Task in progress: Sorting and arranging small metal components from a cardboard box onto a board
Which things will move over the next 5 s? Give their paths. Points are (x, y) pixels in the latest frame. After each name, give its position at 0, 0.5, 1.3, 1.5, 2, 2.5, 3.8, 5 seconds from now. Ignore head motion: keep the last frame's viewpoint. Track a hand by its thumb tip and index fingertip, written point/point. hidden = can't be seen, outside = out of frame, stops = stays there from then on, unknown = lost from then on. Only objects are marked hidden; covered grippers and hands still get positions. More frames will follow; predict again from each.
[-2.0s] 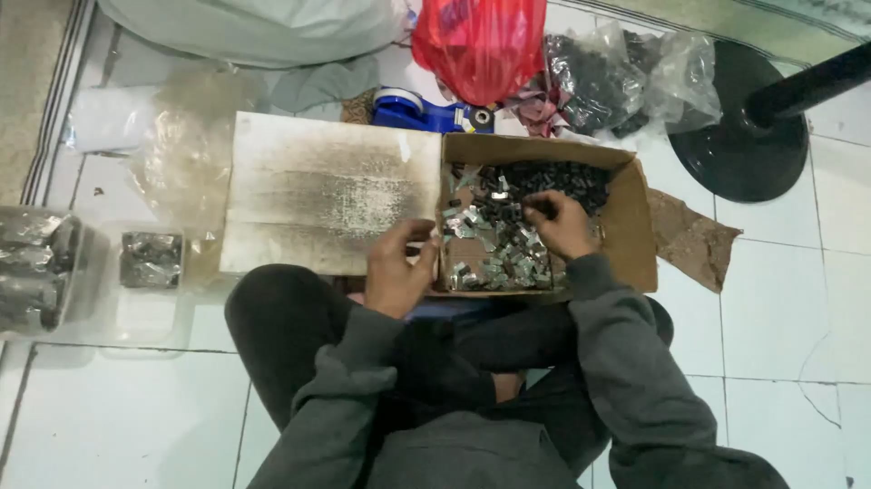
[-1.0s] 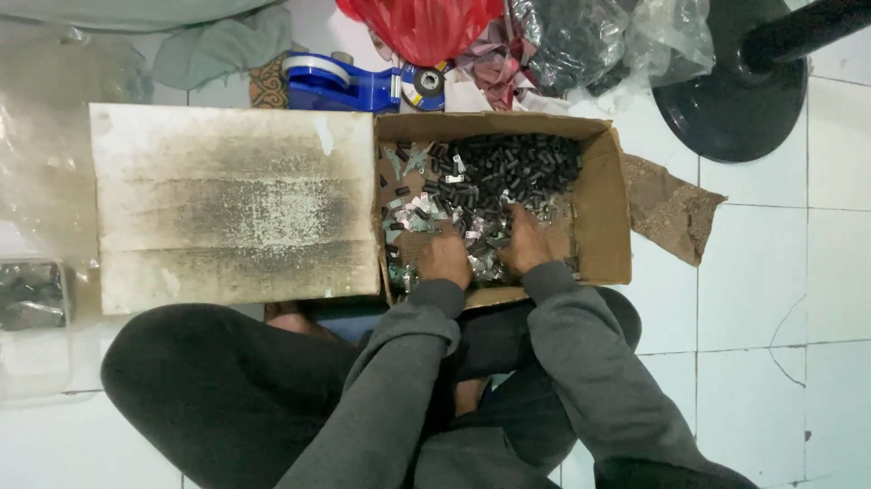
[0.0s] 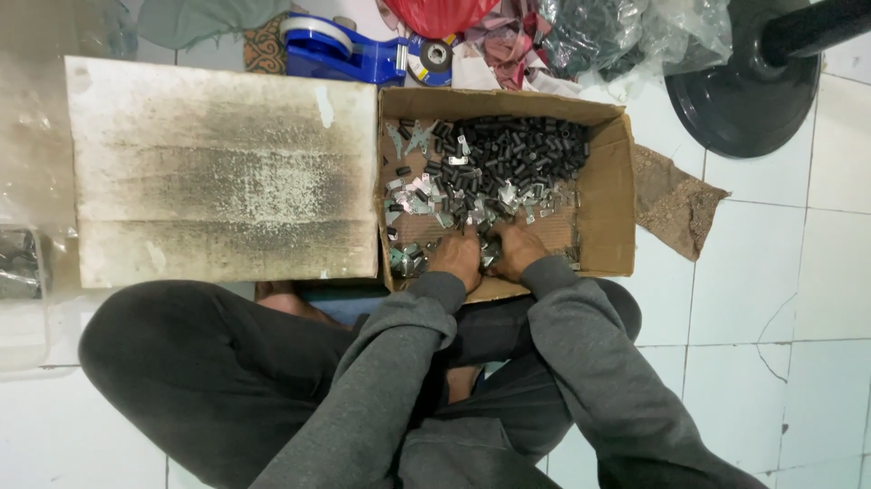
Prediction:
handful of small metal plates: (489, 250) (486, 251) (475, 255) (475, 252) (479, 249) (482, 245) (374, 169) (255, 181)
left hand: (470, 272)/(466, 237) (481, 272)/(473, 246) (460, 248)/(455, 251) (473, 231)/(455, 245) (475, 236)/(472, 229) (475, 234)/(475, 232) (362, 160)/(358, 150) (245, 208)/(231, 159)
right hand: (491, 270)/(493, 235) (490, 269)/(490, 255) (481, 255)/(487, 252) (484, 246)/(487, 240) (482, 234)/(483, 235) (476, 240)/(482, 236) (364, 171)/(369, 166) (259, 175)/(245, 138)

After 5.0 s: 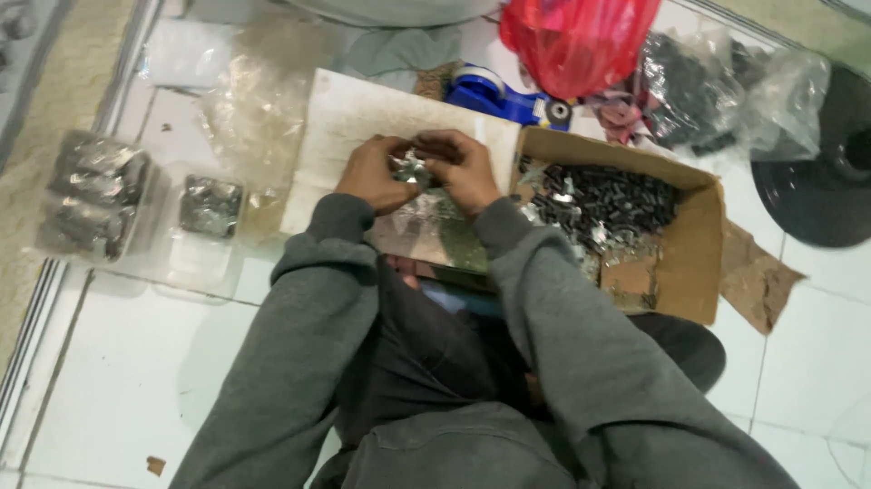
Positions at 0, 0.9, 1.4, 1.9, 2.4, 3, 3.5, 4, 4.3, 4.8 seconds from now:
left hand: (415, 182)/(409, 145) (552, 282)/(543, 276) (546, 281)/(544, 280) (552, 280)/(565, 261) (556, 291)/(551, 287) (564, 291)/(559, 281) (564, 288)/(557, 285) (568, 291)/(560, 285) (568, 288)/(560, 293) (575, 267)/(560, 273)
right hand: (424, 162)/(422, 132) (595, 275)/(599, 271) (573, 241)/(577, 247) (585, 275)/(582, 249) (571, 292)/(578, 267) (582, 288)/(590, 287) (571, 295)/(577, 288) (582, 285)/(579, 283) (578, 289)/(573, 288) (580, 279)/(572, 278)

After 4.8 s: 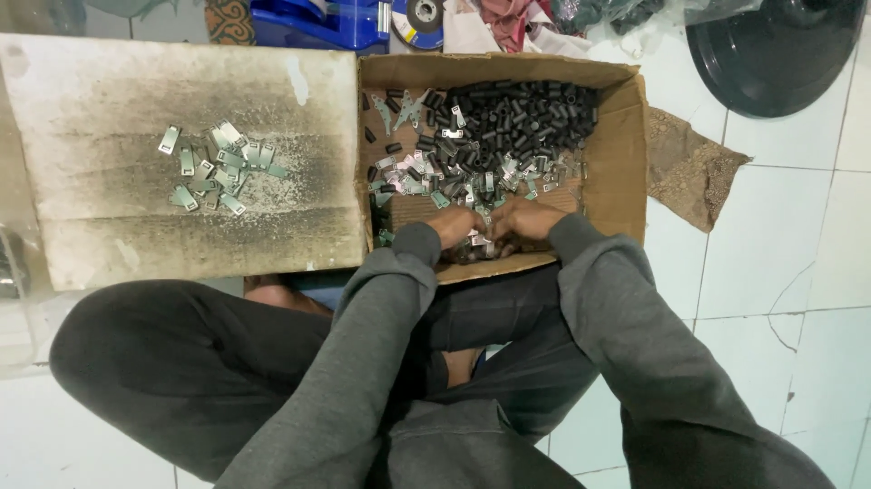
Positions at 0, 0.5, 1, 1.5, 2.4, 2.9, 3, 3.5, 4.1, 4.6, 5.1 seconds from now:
handful of small metal plates: (479, 235) (476, 231) (482, 229) (383, 212) (206, 175) (187, 185) (183, 185) hidden hidden hidden hidden
left hand: (479, 226)/(469, 231) (488, 202)/(473, 219) (483, 205)/(475, 208) (375, 199)/(381, 193) (160, 212)/(131, 125) (188, 191)/(165, 121) (193, 190)/(171, 126) (284, 205)/(287, 163) (459, 238)/(458, 235) (459, 239)/(458, 240) (463, 245)/(464, 238)
right hand: (492, 233)/(487, 230) (488, 208)/(479, 213) (497, 193)/(491, 204) (385, 177)/(387, 183) (256, 184)/(244, 138) (177, 212)/(157, 157) (180, 207)/(157, 165) (449, 115)/(449, 106) (497, 246)/(504, 204) (487, 243)/(498, 237) (483, 245)/(491, 241)

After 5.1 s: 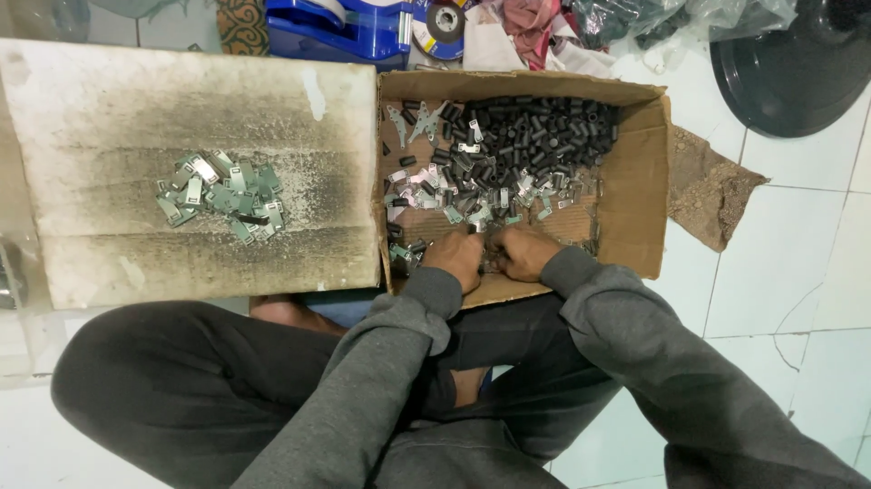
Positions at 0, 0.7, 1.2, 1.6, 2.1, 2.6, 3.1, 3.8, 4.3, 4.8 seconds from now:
handful of small metal plates: (491, 253) (501, 254) (495, 256) (493, 239) (308, 204) (209, 193) hidden hidden hidden hidden
left hand: (472, 264)/(473, 256) (486, 257)/(484, 247) (495, 235)/(487, 236) (484, 229)/(483, 221) (304, 195)/(299, 173) (173, 186)/(164, 171) (200, 192)/(194, 163) (425, 278)/(424, 278) (424, 265)/(425, 278) (461, 253)/(461, 261)
right hand: (493, 263)/(500, 258) (496, 258)/(497, 255) (495, 248)/(491, 242) (500, 228)/(495, 219) (300, 199)/(306, 175) (231, 194)/(219, 169) (377, 156)/(376, 124) (488, 273)/(503, 230) (481, 267)/(494, 240) (487, 261)/(485, 250)

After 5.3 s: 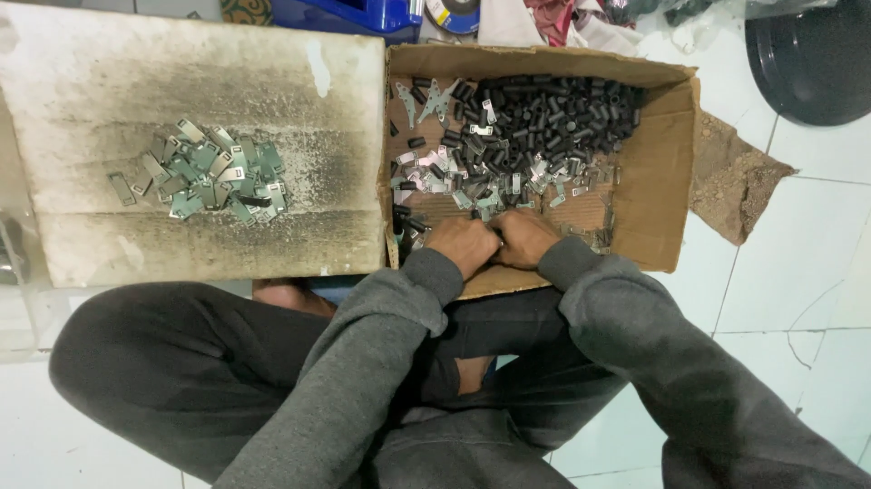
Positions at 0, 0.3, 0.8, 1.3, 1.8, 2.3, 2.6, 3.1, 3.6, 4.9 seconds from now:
handful of small metal plates: (497, 242) (490, 241) (488, 238) (511, 221) (467, 184) (299, 167) (267, 172) hidden hidden hidden
left hand: (473, 245)/(472, 252) (469, 245)/(466, 251) (475, 250)/(474, 246) (502, 242)/(491, 217) (499, 238)/(478, 210) (262, 189)/(264, 181) (229, 181)/(232, 159) (172, 190)/(168, 166) (81, 202)/(79, 178) (451, 249)/(447, 247)
right hand: (498, 248)/(495, 242) (489, 255)/(497, 246) (497, 259)/(491, 242) (510, 233)/(506, 219) (476, 202)/(473, 187) (306, 169)/(309, 156) (299, 184)/(290, 152) (317, 158)/(296, 133) (252, 158)/(253, 149) (485, 249)/(501, 191)

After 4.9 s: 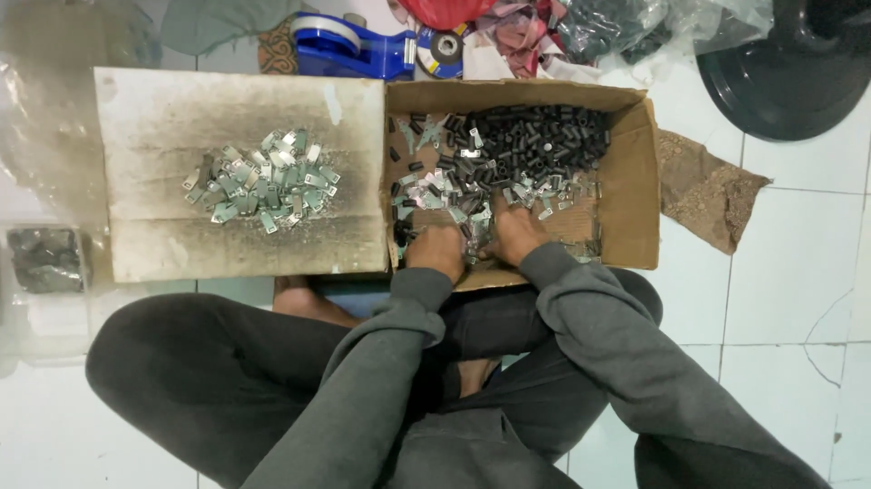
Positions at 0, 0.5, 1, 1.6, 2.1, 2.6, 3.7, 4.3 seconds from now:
handful of small metal plates: (476, 238) (475, 217) (486, 221) (479, 234) (476, 220) (473, 218) (462, 221) (458, 218)
left hand: (454, 255)/(451, 254) (452, 201)/(436, 189) (467, 218)/(466, 205) (456, 237)/(455, 234) (469, 189)/(463, 186) (463, 178)/(488, 190) (460, 190)/(477, 209) (458, 189)/(467, 208)
right hand: (484, 251)/(496, 199) (484, 236)/(497, 189) (487, 236)/(493, 193) (489, 234)/(489, 215) (484, 219)/(491, 209) (493, 209)/(482, 195) (578, 144)/(585, 129) (510, 216)/(559, 206)

